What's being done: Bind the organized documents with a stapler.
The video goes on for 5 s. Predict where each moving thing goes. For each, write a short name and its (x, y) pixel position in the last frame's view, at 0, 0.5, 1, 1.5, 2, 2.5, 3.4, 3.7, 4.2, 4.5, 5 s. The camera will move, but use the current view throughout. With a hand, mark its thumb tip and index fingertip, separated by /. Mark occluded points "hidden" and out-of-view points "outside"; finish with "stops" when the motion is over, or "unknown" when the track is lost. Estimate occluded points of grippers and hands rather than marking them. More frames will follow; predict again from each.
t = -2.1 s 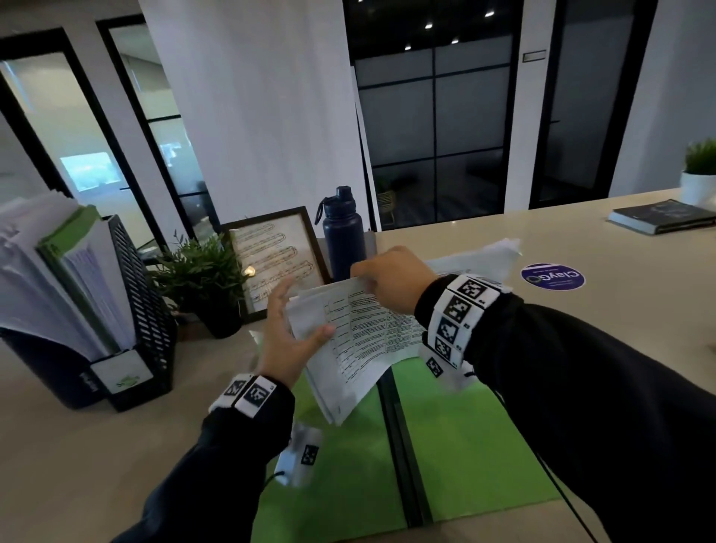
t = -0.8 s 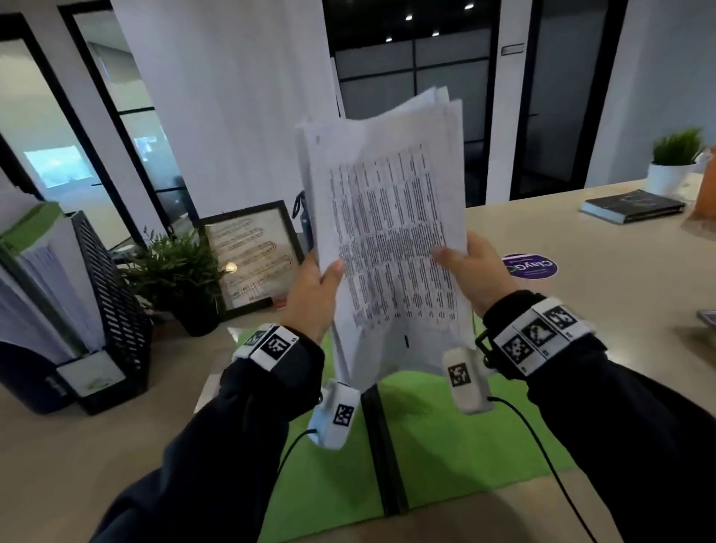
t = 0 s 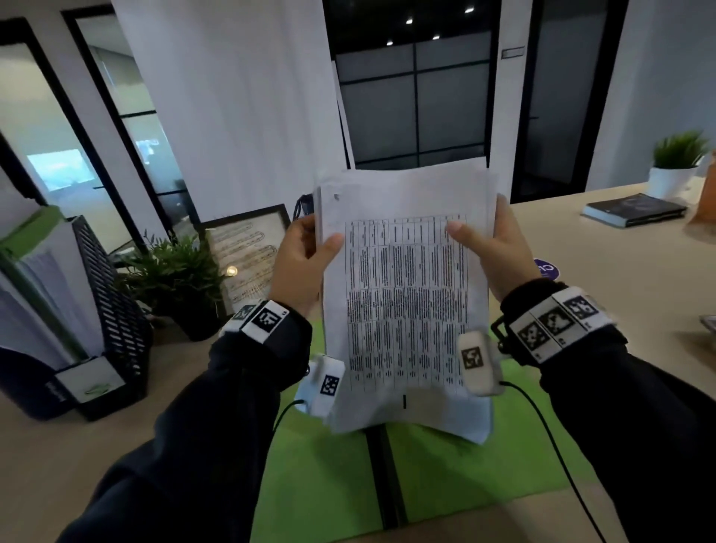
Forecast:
stack of printed documents: (406, 302) (404, 305) (409, 307) (380, 315) (385, 336) (385, 341) (374, 303) (363, 334) (360, 277) (375, 251) (419, 290)
left hand: (342, 230)/(331, 219) (345, 206)/(330, 167) (335, 197)/(328, 191) (368, 176)/(365, 167) (296, 320)/(275, 310) (292, 331)/(292, 321) (262, 289)/(256, 275) (288, 326)/(278, 311) (299, 207)/(291, 195) (338, 268)/(321, 252) (380, 299)/(372, 281)
right hand: (448, 224)/(465, 194) (448, 183)/(448, 144) (473, 204)/(486, 145) (409, 207)/(407, 201) (467, 286)/(463, 276) (464, 304)/(465, 298) (466, 246)/(471, 244) (440, 313)/(442, 306) (408, 261)/(412, 260) (435, 246)/(429, 236) (449, 307)/(451, 290)

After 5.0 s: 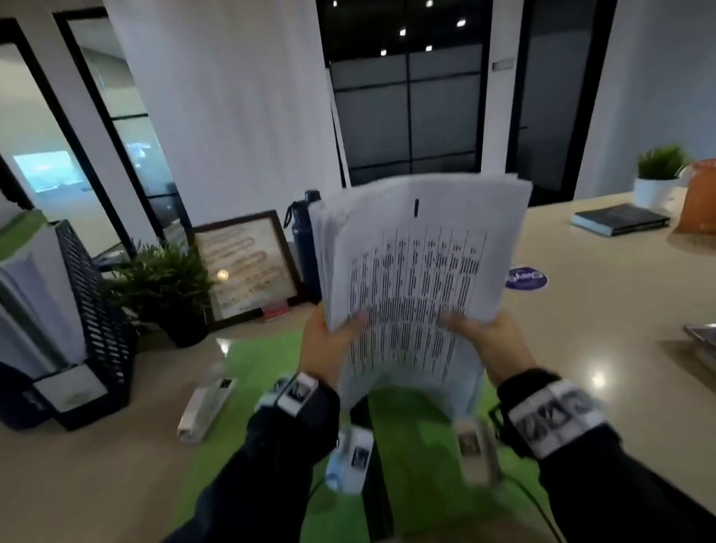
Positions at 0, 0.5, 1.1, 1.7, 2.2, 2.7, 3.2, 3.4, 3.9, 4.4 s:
stack of printed documents: (409, 300) (400, 295) (408, 293) (414, 338) (410, 355) (409, 354) (410, 355) (410, 353) (406, 345) (407, 346)
left hand: (371, 309)/(363, 290) (366, 302)/(360, 290) (377, 336)/(374, 327) (360, 367)/(370, 361) (364, 373)/(338, 364) (372, 363)/(343, 364) (361, 411)/(351, 381) (340, 430)/(335, 410) (345, 394)/(345, 399) (345, 392)/(344, 404)
right hand: (439, 318)/(441, 301) (433, 309)/(434, 291) (454, 369)/(445, 356) (475, 373)/(465, 363) (466, 372)/(482, 360) (461, 374)/(477, 360) (464, 393)/(477, 359) (472, 392)/(482, 364) (472, 391)/(479, 364) (469, 392)/(472, 365)

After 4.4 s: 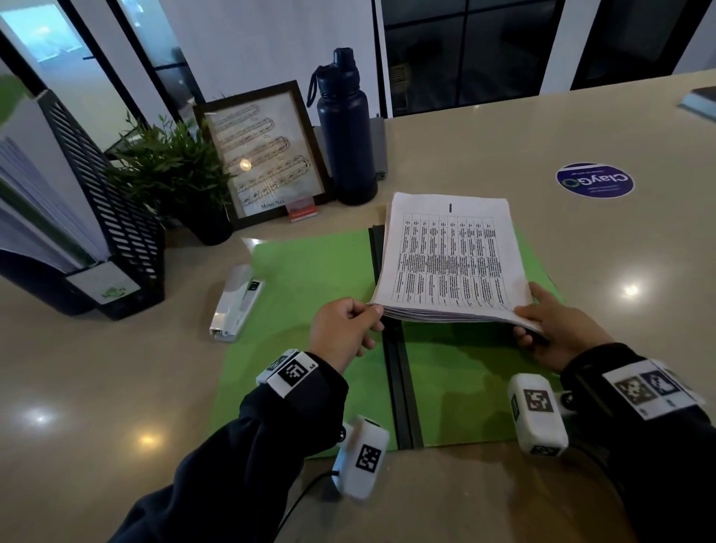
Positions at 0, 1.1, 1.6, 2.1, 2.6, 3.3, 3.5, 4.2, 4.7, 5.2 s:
stack of printed documents: (451, 259) (439, 269) (439, 260) (432, 270) (448, 247) (454, 229) (463, 204) (470, 212) (469, 214) (471, 225)
left hand: (378, 306)/(377, 317) (386, 296)/(376, 303) (390, 288)/(378, 275) (365, 298)/(375, 260) (335, 157)/(334, 143) (384, 228)/(373, 210) (379, 202)/(372, 187) (376, 162)/(378, 148) (379, 188)/(362, 153) (380, 180)/(380, 174)
right hand: (514, 311)/(520, 282) (514, 333)/(506, 274) (494, 290)/(489, 288) (491, 323)/(499, 284) (568, 219)/(558, 210) (546, 242)/(553, 221) (572, 206)/(581, 194) (616, 152)/(641, 98) (610, 164)/(610, 146) (631, 151)/(606, 129)

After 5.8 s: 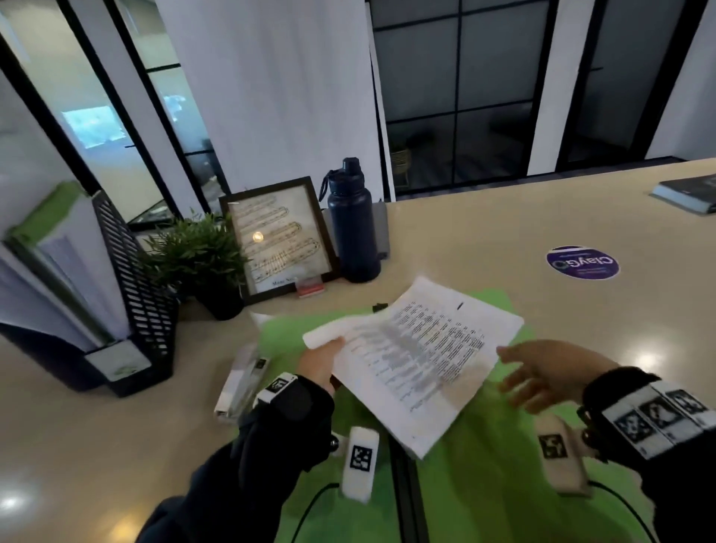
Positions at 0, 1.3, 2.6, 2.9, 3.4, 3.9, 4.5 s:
stack of printed documents: (416, 356) (436, 285) (140, 285) (242, 266) (362, 272) (373, 281) (361, 275)
white stapler: (239, 384) (239, 384) (237, 393) (371, 341) (519, 384) (474, 414) (461, 422)
left hand: (346, 340)/(344, 341) (413, 335)/(411, 342) (155, 347)/(168, 354) (241, 331)/(246, 323) (342, 325)/(344, 331) (352, 333)/(358, 338) (350, 330)/(358, 347)
right hand: (495, 355)/(503, 367) (471, 352)/(468, 346) (255, 389)/(249, 383) (377, 338)/(392, 301) (531, 355)/(500, 349) (481, 368)/(448, 376) (463, 379)/(436, 385)

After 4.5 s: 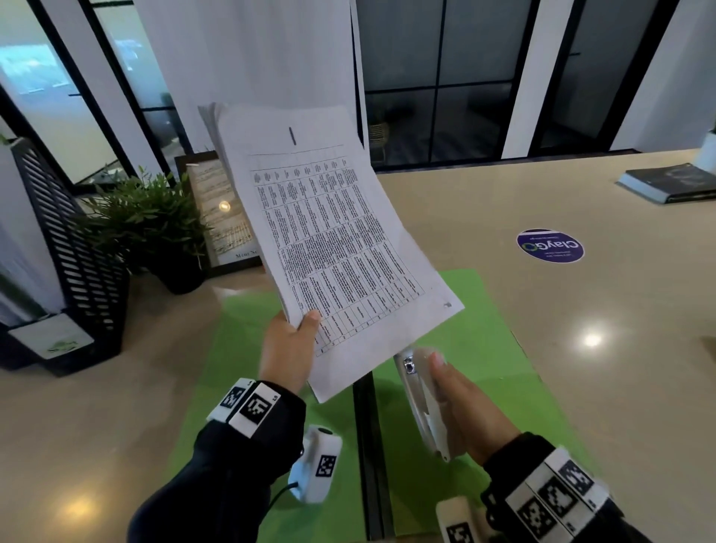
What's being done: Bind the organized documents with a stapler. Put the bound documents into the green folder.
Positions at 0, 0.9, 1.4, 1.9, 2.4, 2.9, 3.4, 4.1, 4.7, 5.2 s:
stack of printed documents: (329, 249) (362, 227) (367, 245) (389, 286) (391, 285) (387, 291) (395, 316) (397, 320) (392, 315) (390, 317)
white stapler: (426, 403) (411, 411) (413, 418) (436, 427) (439, 429) (434, 432) (430, 435) (428, 448) (437, 429) (480, 430)
left hand: (316, 307)/(324, 325) (358, 293)/(362, 295) (373, 304)/(380, 313) (387, 324)/(382, 339) (390, 327)/(387, 344) (392, 336)/(397, 345) (395, 359)/(408, 366) (424, 386)/(433, 389) (403, 352)/(422, 378) (395, 378)/(398, 368)
right hand: (430, 359)/(403, 364) (414, 359)/(377, 375) (411, 376)/(381, 381) (442, 353)/(397, 399) (444, 359)/(401, 407) (428, 367)/(401, 413) (410, 370)/(397, 389) (403, 385)/(393, 380) (421, 362)/(396, 388) (469, 362)/(450, 413)

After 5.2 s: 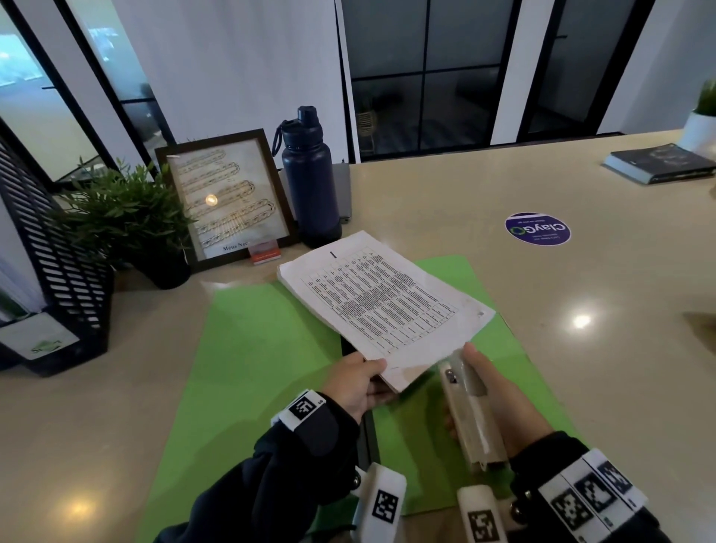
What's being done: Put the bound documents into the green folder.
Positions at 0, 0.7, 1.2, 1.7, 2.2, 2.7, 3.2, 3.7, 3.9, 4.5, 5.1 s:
stack of printed documents: (380, 305) (380, 308) (385, 304) (378, 308) (378, 311) (375, 315) (426, 312) (374, 353) (312, 259) (334, 342) (324, 312)
white stapler: (470, 411) (457, 399) (330, 346) (172, 332) (166, 341) stops
left hand: (387, 364)/(389, 355) (380, 371)/(371, 361) (360, 366)/(347, 346) (178, 349)/(167, 345) (296, 317)/(293, 320) (333, 348)/(337, 323) (217, 250)/(180, 224) (338, 288)/(340, 295) (267, 259)/(266, 264) (286, 390)/(293, 368) (271, 347)/(277, 333)
right hand: (458, 346)/(441, 396) (451, 337)/(421, 373) (340, 314)/(334, 307) (337, 372)/(344, 358) (432, 302)/(447, 287) (442, 323)/(442, 313) (511, 233)/(481, 235) (412, 241)/(385, 218) (422, 303)/(416, 287) (440, 408)/(438, 384) (421, 412)/(441, 392)

